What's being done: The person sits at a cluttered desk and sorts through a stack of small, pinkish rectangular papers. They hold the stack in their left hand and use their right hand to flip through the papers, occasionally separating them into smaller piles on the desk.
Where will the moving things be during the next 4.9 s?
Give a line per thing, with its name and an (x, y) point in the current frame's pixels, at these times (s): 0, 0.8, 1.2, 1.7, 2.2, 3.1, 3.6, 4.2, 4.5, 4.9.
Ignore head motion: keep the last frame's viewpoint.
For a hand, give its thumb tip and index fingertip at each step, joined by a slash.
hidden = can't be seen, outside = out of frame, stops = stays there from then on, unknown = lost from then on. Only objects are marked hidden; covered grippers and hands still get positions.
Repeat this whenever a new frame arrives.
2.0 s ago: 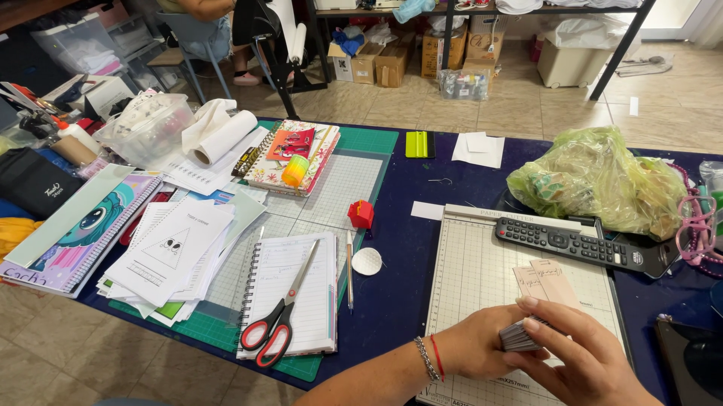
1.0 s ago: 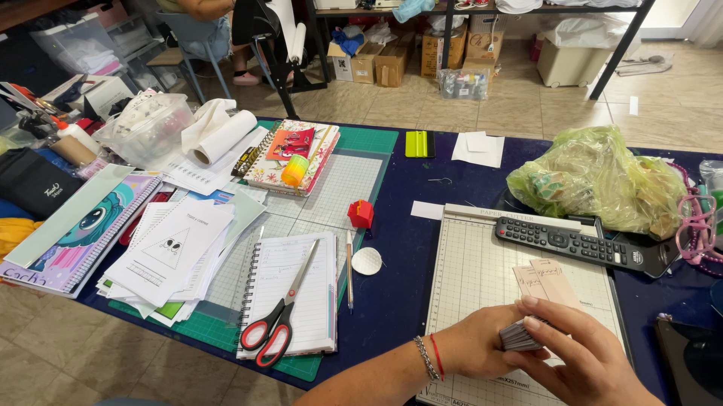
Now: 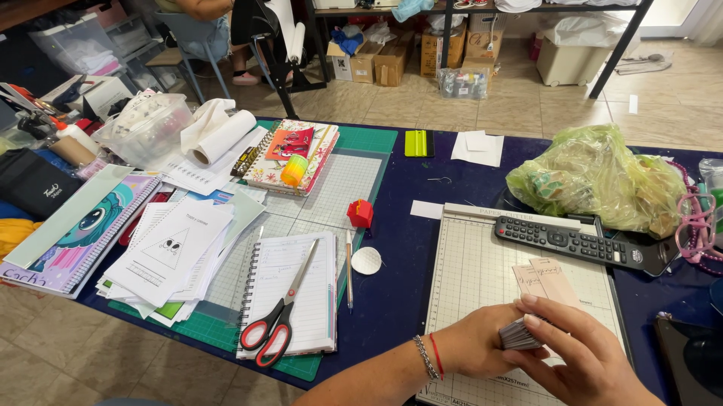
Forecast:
stack of pink paper cards: (519, 335) (518, 335) (518, 336) (519, 336) (519, 336) (519, 335) (518, 335) (513, 331) (521, 322) (536, 338)
left hand: (540, 355)/(544, 340) (539, 356)/(543, 348) (539, 356)/(544, 347) (539, 356)/(543, 353) (540, 356)/(543, 351) (539, 356)/(543, 350) (538, 355)/(539, 347) (529, 358)/(534, 341) (540, 347)/(533, 328) (534, 375)/(550, 343)
right hand: (511, 360)/(531, 318) (510, 361)/(530, 319) (510, 361)/(530, 319) (510, 360)/(531, 320) (510, 361)/(531, 318) (509, 360)/(532, 319) (509, 359)/(532, 320) (512, 357)/(525, 315) (510, 370)/(555, 314) (519, 348)/(536, 309)

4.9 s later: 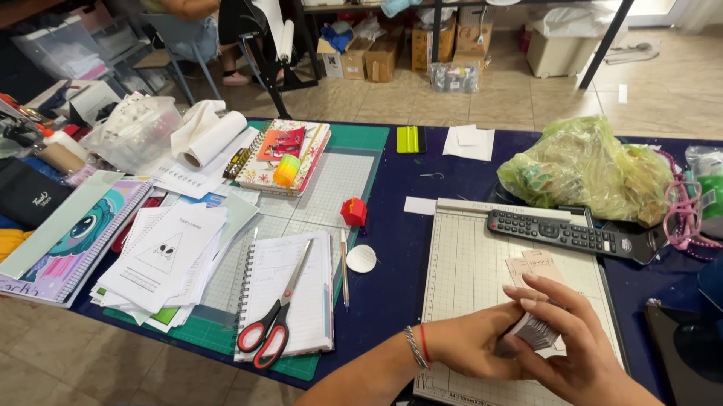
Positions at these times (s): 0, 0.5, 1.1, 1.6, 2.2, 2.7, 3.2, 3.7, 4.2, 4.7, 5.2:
stack of pink paper cards: (529, 332) (527, 330) (536, 333) (540, 326) (471, 256) (504, 301) (456, 252) stops
small bunch of pink paper cards: (535, 270) (535, 270) (535, 270) (535, 270) (535, 270) (543, 284) (549, 295) (527, 279) (538, 292) (545, 303) (539, 303)
left hand: (528, 368)/(543, 335) (520, 372)/(527, 341) (524, 368)/(524, 337) (531, 375)/(543, 338) (489, 275)/(500, 254) (519, 337)/(536, 327) (481, 263)/(487, 248) (471, 257)/(473, 242) (477, 259)/(477, 247) (482, 261)/(481, 249) (478, 256)/(478, 242)
right hand: (513, 342)/(528, 303) (514, 346)/(526, 308) (509, 364)/(535, 289) (511, 350)/(532, 258) (528, 329)/(539, 298) (493, 375)/(531, 276) (559, 278)/(565, 262) (518, 318)/(523, 268) (552, 327)/(553, 281) (558, 329)/(551, 281) (557, 328)/(536, 298)

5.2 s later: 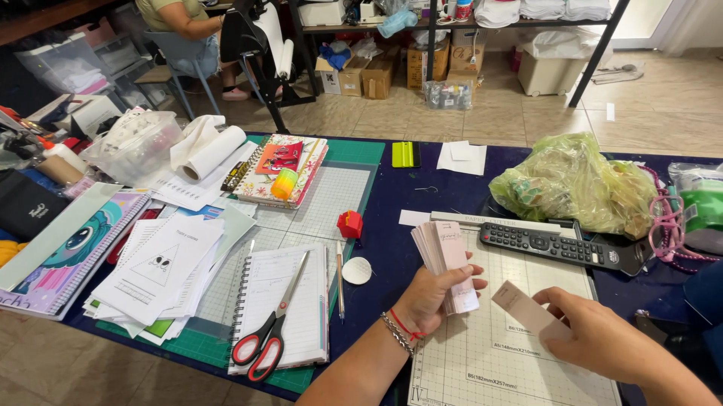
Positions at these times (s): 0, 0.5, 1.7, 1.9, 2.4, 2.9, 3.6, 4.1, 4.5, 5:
stack of pink paper cards: (447, 265) (445, 263) (448, 267) (446, 266) (463, 277) (455, 271) (482, 290) (455, 271) (479, 287) (461, 278)
small bunch of pink paper cards: (533, 315) (522, 308) (518, 286) (517, 287) (515, 298) (526, 307) (538, 341) hidden hidden hidden
left hand: (473, 268)/(473, 255) (475, 271)/(470, 257) (498, 293)/(484, 262) (499, 293)/(488, 264) (514, 309)/(499, 274) (478, 278)/(483, 264) (517, 324)/(513, 292) (479, 279)/(487, 272) (522, 313)/(506, 288) (487, 281)/(490, 274)
right hand: (552, 340)/(531, 310) (531, 306)/(529, 295) (542, 286)/(544, 280) (538, 286)/(539, 276) (512, 296)/(507, 293) (526, 292)/(542, 267) (514, 309)/(525, 313) (516, 300)/(531, 281) (507, 311)/(511, 305) (528, 302)/(539, 278)

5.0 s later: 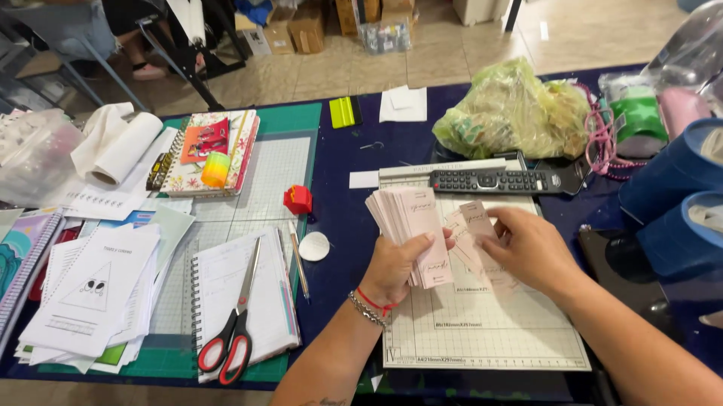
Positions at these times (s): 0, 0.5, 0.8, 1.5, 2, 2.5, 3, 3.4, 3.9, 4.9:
stack of pink paper cards: (412, 235) (434, 244) (414, 238) (418, 239) (435, 243) (424, 244) (438, 243) (429, 244) stops
left hand: (437, 233)/(440, 225) (476, 255)/(456, 234) (443, 240)/(440, 224) (446, 243)/(446, 233) (479, 258)/(458, 232) (460, 249)/(451, 239) (476, 259)/(459, 239) (463, 249)/(452, 240) (448, 247)/(450, 235) (464, 247)/(459, 240)
right hand: (481, 242)/(489, 216) (463, 253)/(473, 251) (480, 245)/(491, 203) (480, 248)/(487, 217) (466, 254)/(472, 253) (484, 245)/(491, 218) (462, 253)/(472, 253) (468, 241)/(472, 232) (481, 244)/(486, 235) (479, 239)/(483, 224)

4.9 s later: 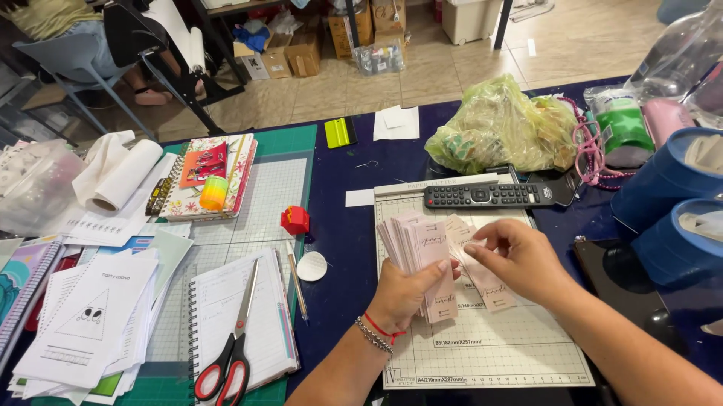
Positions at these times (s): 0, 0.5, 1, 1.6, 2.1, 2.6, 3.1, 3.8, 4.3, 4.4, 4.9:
left hand: (458, 261)/(453, 253) (447, 260)/(452, 256) (472, 274)/(457, 251) (466, 272)/(457, 263) (452, 261)/(454, 259) (460, 272)/(445, 250) (440, 259)/(441, 253) (439, 259)/(444, 251) (477, 274)/(443, 251) (455, 265)/(447, 251) (454, 269)/(449, 259)
right hand: (474, 252)/(477, 238) (480, 245)/(484, 237) (460, 265)/(464, 267) (460, 272)/(463, 264) (485, 254)/(492, 222) (471, 252)/(472, 253) (484, 254)/(493, 223) (476, 252)/(479, 246) (460, 270)/(464, 264) (472, 248)/(478, 251) (458, 268)/(458, 259)

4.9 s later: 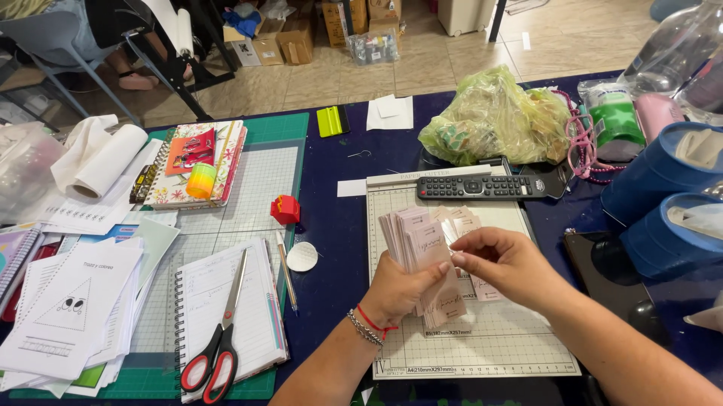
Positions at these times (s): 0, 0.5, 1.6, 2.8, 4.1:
left hand: (447, 262)/(442, 251) (454, 254)/(438, 249) (455, 264)/(444, 241) (426, 256)/(424, 242) (448, 254)/(445, 260)
right hand: (452, 260)/(452, 251) (461, 241)/(468, 236) (456, 251)/(460, 252) (473, 243)/(482, 216) (463, 257)/(462, 245)

